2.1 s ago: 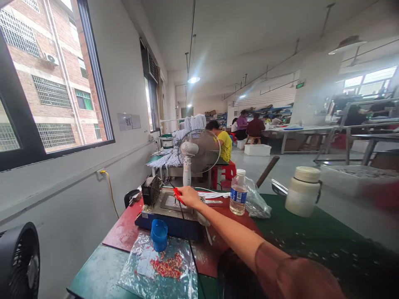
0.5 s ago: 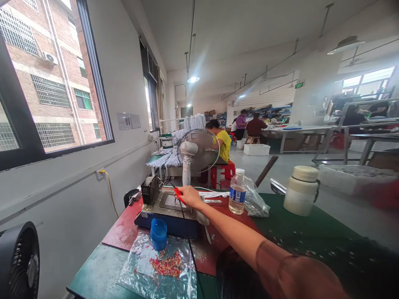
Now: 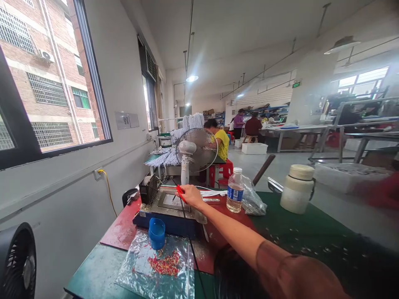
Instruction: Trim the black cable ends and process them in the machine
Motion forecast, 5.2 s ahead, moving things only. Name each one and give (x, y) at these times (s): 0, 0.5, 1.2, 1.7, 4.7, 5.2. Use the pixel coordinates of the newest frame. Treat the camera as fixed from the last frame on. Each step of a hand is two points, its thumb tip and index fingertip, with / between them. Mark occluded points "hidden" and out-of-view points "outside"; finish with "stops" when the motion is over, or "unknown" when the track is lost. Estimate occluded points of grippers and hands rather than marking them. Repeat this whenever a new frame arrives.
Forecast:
left hand: (115, 207)/(123, 198) (115, 208)/(120, 202) (122, 217)/(127, 209) (121, 216)/(126, 208) unknown

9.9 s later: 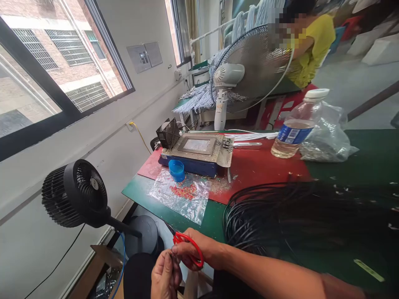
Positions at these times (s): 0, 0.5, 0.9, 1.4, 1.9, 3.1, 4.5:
red-handled scissors: (184, 241) (184, 243) (184, 242) (184, 241) (183, 232) (183, 236) (183, 236)
right hand: (174, 249)/(186, 262) (173, 248)/(186, 261) (172, 246)/(185, 262) (172, 244)/(180, 261) (175, 230)/(170, 243) (172, 242)/(174, 249) (176, 251)/(180, 253)

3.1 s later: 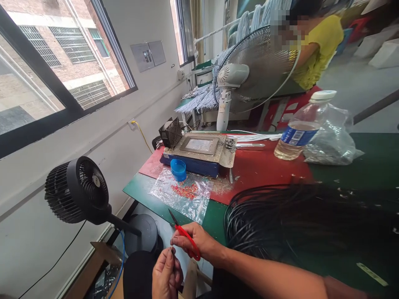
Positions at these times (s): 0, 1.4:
right hand: (173, 240)/(175, 247) (177, 249)/(181, 252)

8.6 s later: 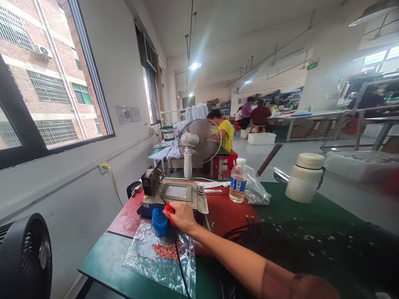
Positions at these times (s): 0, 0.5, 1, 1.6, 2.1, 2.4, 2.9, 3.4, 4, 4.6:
red-handled scissors: (168, 212) (166, 226) outside outside outside outside outside outside outside outside
black cable: (180, 264) (174, 275) outside outside outside outside outside outside outside outside
right hand: (165, 210)/(170, 215) (165, 223)/(169, 230) outside outside outside outside outside outside outside outside

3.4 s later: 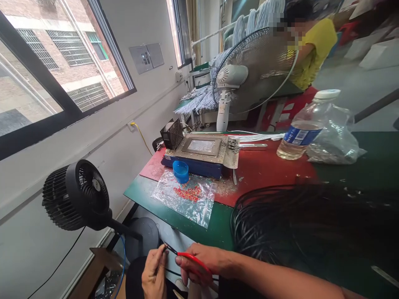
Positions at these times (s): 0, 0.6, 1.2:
black cable: (175, 273) (181, 276) (177, 294)
left hand: (167, 255)/(166, 247) (166, 255)/(166, 249) (168, 263)/(167, 256)
right hand: (176, 257)/(187, 285) (175, 262)/(188, 267) (177, 249)/(191, 263)

